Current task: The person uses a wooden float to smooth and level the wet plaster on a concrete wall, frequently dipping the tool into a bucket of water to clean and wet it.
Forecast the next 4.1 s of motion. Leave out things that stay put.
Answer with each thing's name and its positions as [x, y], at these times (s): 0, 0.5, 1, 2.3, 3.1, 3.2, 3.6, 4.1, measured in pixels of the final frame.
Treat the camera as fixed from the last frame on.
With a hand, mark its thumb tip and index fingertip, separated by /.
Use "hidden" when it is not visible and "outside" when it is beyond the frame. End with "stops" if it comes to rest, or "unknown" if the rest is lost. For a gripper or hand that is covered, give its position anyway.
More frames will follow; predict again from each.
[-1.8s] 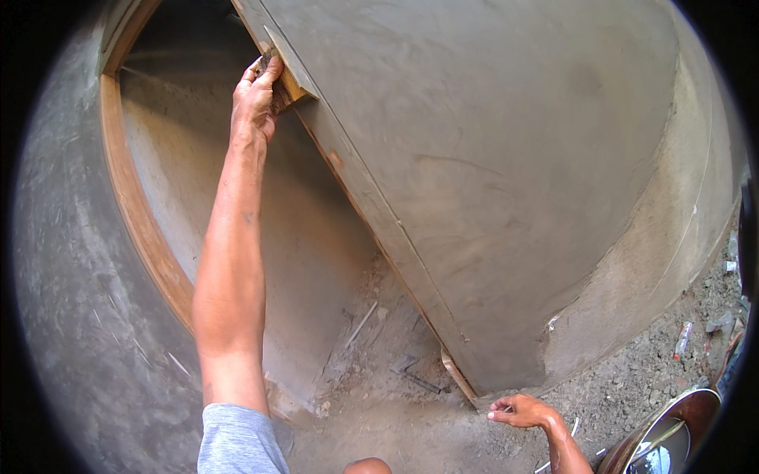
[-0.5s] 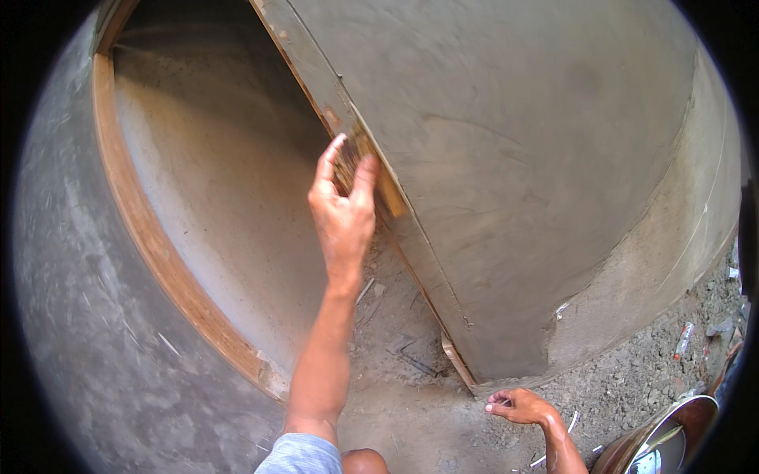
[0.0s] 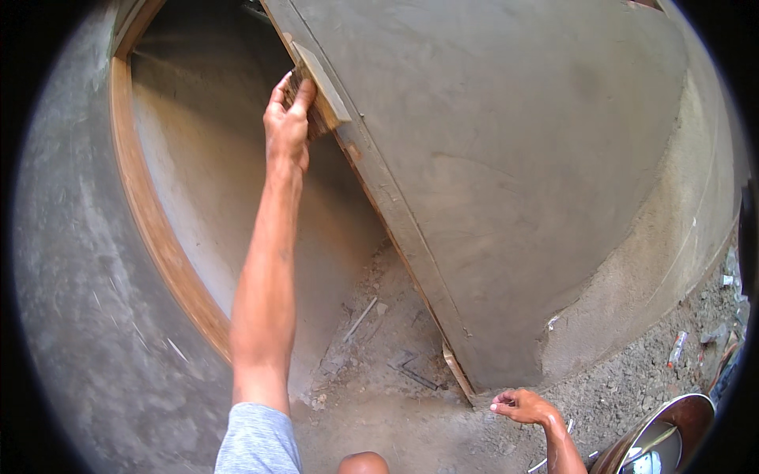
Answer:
wooden plastering float: [315, 89] [330, 86] [373, 157] [331, 85] [402, 212] [386, 191] [338, 96] [377, 164]
left hand: [307, 80]/[301, 72] [325, 67]/[316, 67] [372, 142]/[351, 132] [322, 69]/[314, 71] [400, 205]/[377, 191] [387, 181]/[363, 169] [332, 80]/[322, 77] [373, 151]/[360, 141]

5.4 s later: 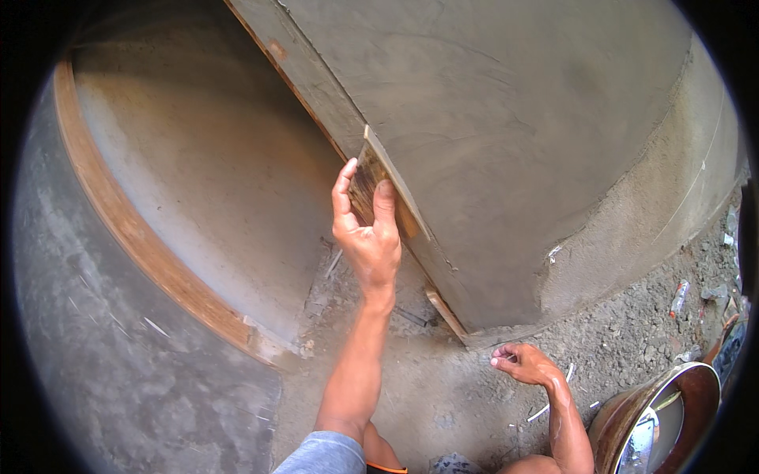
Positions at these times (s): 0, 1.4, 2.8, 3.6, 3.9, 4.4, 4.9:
wooden plastering float: [389, 187] [451, 282] [572, 321] [672, 423] [685, 404] [680, 434] [610, 58]
left hand: [383, 182]/[358, 162] [456, 290]/[435, 271] [574, 337]/[546, 320] [333, 233]/[339, 236] [335, 236]/[341, 235] [341, 241]/[344, 236] [301, 244]/[303, 239]
right hand: [493, 363]/[497, 356] [492, 371]/[497, 366] [573, 378]/[589, 345] [651, 440]/[659, 432] [680, 421]/[701, 410] unknown

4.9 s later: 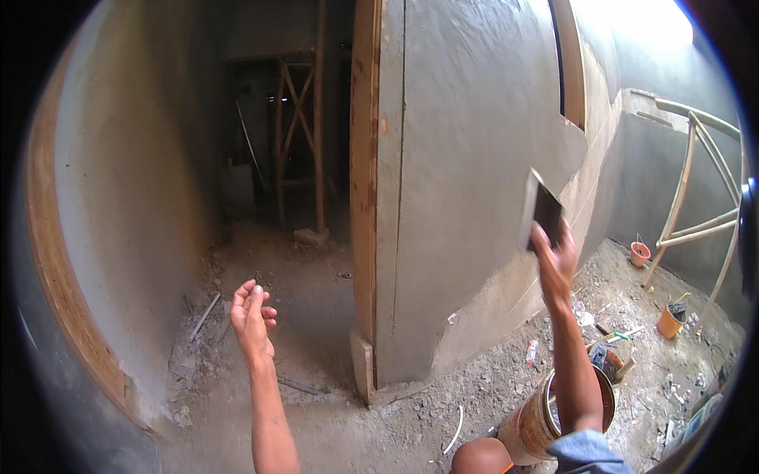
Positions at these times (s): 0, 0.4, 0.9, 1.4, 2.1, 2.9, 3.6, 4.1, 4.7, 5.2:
wooden plastering float: [542, 213] [442, 127] [426, 154] [422, 188] [492, 264] [406, 313] [430, 377] [415, 347] [412, 347] [410, 358]
left hand: [257, 287]/[253, 282] [249, 289]/[245, 284] [256, 288]/[252, 283] [255, 289]/[252, 284] [262, 290]/[257, 284] [262, 287]/[255, 279] [346, 367]/[334, 347] [358, 436]/[349, 415] stops
right hand: [535, 225]/[552, 210] [441, 138]/[464, 128] [424, 171]/[451, 153] [422, 207]/[444, 192] [488, 270]/[502, 272] [407, 332]/[422, 327] [436, 378]/[432, 368] [417, 352]/[415, 339] [411, 352]/[411, 342] [410, 363]/[409, 353]

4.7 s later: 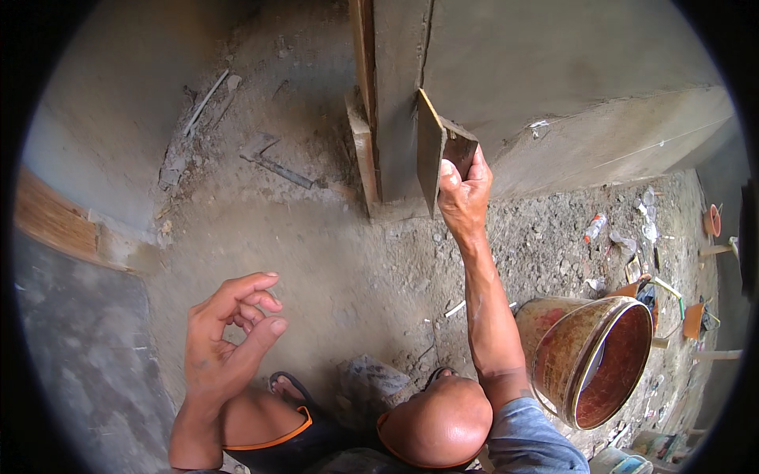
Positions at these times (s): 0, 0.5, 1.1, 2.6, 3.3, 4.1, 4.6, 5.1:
wooden plastering float: [441, 149] [436, 167] [432, 178] [425, 198] [421, 209] [418, 222] [416, 226] [490, 272]
left hand: [281, 321]/[270, 280] [289, 323]/[277, 279] [292, 319]/[281, 274] [296, 313]/[279, 270] [293, 311]/[280, 270] [295, 311]/[282, 269] [294, 311]/[282, 267] [287, 308]/[280, 266]
right hand: [436, 158]/[444, 139] [432, 178]/[437, 155] [429, 188]/[433, 168] [425, 210]/[428, 192] [422, 218]/[425, 201] [419, 229]/[423, 210] [416, 233]/[421, 215] [493, 279]/[497, 263]

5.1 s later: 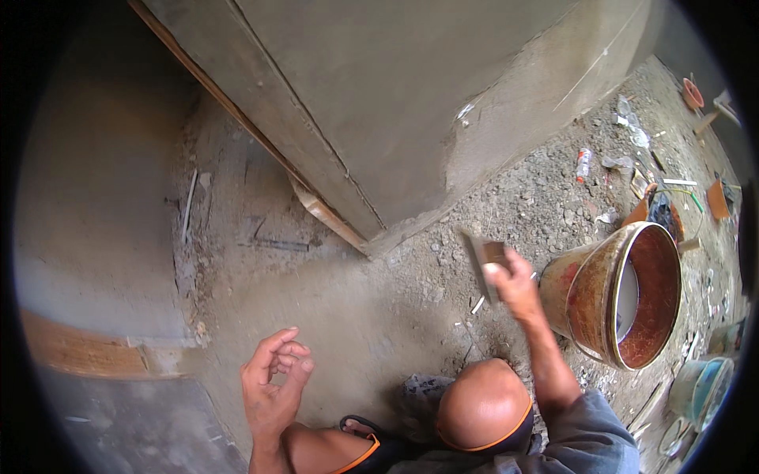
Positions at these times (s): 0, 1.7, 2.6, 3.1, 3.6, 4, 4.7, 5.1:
wooden plastering float: [485, 261] [375, 209] [371, 152] [377, 140] [419, 169] [436, 263] [316, 225] [153, 5]
right hand: [489, 267]/[490, 249] [385, 223]/[404, 217] [375, 179]/[396, 168] [377, 168]/[401, 153] [409, 190]/[429, 181] [455, 260]/[433, 260] [442, 293]/[430, 304] [450, 290]/[440, 302]

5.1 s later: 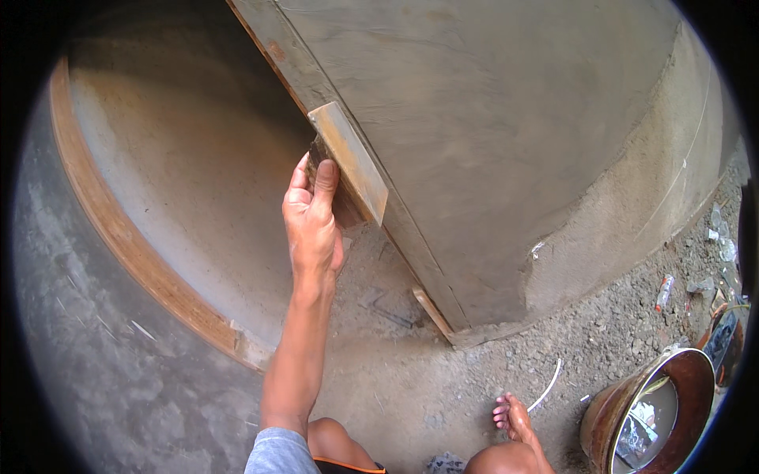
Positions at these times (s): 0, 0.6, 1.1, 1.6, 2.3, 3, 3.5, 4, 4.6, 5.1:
wooden plastering float: [347, 164] [374, 190] [419, 255] [442, 293] [452, 315] [459, 328] [465, 340] [470, 348] [496, 360] [475, 310]
left hand: [323, 163]/[327, 148] [356, 167]/[350, 151] [414, 257]/[398, 239] [440, 298]/[424, 282] [452, 321]/[439, 307] [460, 334]/[448, 321] [466, 344]/[456, 333] [472, 353]/[461, 345] [498, 366]/[485, 366] [274, 300]/[272, 269]
right hand: [509, 394]/[498, 403] [516, 399]/[506, 409] [513, 404]/[504, 413] [516, 406]/[507, 416] [513, 409]/[505, 419] [512, 412]/[504, 422] [513, 413]/[505, 424] [511, 415]/[504, 427] [495, 381]/[506, 361] [477, 322]/[493, 309]

